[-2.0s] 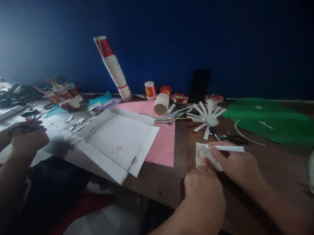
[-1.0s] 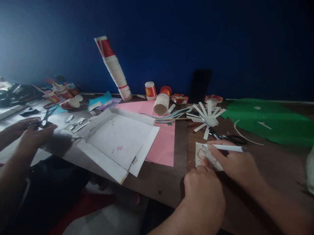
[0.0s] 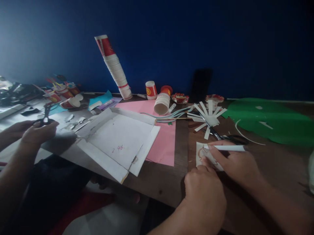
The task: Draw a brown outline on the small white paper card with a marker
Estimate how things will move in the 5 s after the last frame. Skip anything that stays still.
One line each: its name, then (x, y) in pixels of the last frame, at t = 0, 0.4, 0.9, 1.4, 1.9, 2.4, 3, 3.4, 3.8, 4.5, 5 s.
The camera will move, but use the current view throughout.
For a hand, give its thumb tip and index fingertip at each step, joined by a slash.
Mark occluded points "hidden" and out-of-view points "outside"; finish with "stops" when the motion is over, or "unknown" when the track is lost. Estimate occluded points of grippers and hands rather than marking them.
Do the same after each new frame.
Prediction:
white marker pen: (226, 148) (225, 148) (225, 147) (225, 149) (225, 150) (225, 150) (240, 146) (244, 146) (243, 149) (234, 147) (231, 147)
right hand: (211, 146)/(209, 148) (211, 144)/(210, 146) (211, 144)/(209, 146) (210, 146)/(209, 147) (209, 147)/(207, 149) (208, 148)/(207, 149) (224, 139)/(221, 137) (226, 141)/(222, 143) (224, 142)/(220, 143) (219, 143)/(216, 145) (218, 143)/(216, 146)

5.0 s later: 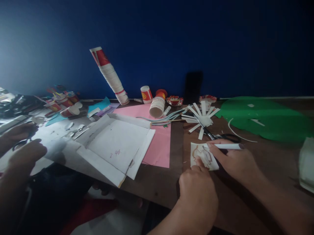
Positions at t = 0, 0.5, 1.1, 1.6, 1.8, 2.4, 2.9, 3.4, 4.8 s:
white marker pen: (223, 146) (223, 147) (224, 147) (226, 146) (230, 146) (228, 147) (225, 147) (225, 147) (224, 151)

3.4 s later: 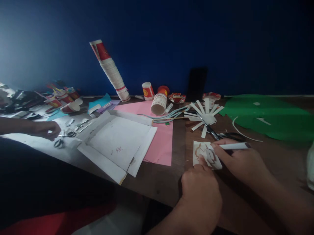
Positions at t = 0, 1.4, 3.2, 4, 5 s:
white marker pen: (230, 146) (228, 150) (223, 172) (226, 161) (225, 156)
left hand: (208, 178)/(200, 158) (207, 179)/(201, 158) (213, 183)/(205, 171) (206, 178)/(200, 155) (206, 178)/(199, 156)
right hand: (214, 144)/(215, 148) (213, 146)/(211, 143) (211, 161)/(205, 159) (211, 154)/(207, 149) (212, 151)/(210, 148)

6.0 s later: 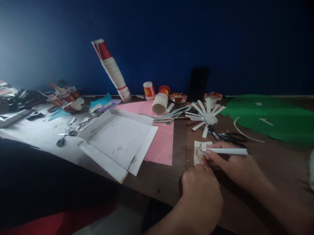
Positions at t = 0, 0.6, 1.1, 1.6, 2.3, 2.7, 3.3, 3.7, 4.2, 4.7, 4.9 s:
left hand: (208, 179)/(202, 160) (207, 179)/(202, 161) (196, 171)/(195, 153) (198, 171)/(196, 156) (196, 167)/(196, 156) (195, 166)/(196, 157) (194, 166)/(196, 156) (192, 165)/(195, 155) (196, 181)/(197, 163) (195, 181)/(196, 161) (195, 181)/(197, 160)
right hand: (208, 149)/(207, 151) (207, 150)/(206, 153) (206, 150)/(207, 154) (206, 150)/(205, 154) (206, 152)/(206, 157) (206, 153)/(206, 158) (206, 155)/(206, 160) stops

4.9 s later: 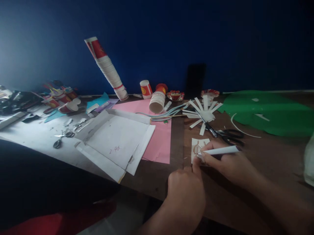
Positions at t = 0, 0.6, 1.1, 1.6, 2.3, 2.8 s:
white marker pen: (220, 151) (220, 152) (220, 152) (219, 152) (236, 145) (227, 147)
right hand: (203, 153)/(205, 157) (202, 152)/(203, 157) (201, 153)/(202, 158) (201, 153)/(204, 159) (211, 142)/(211, 144) (208, 144)/(208, 146)

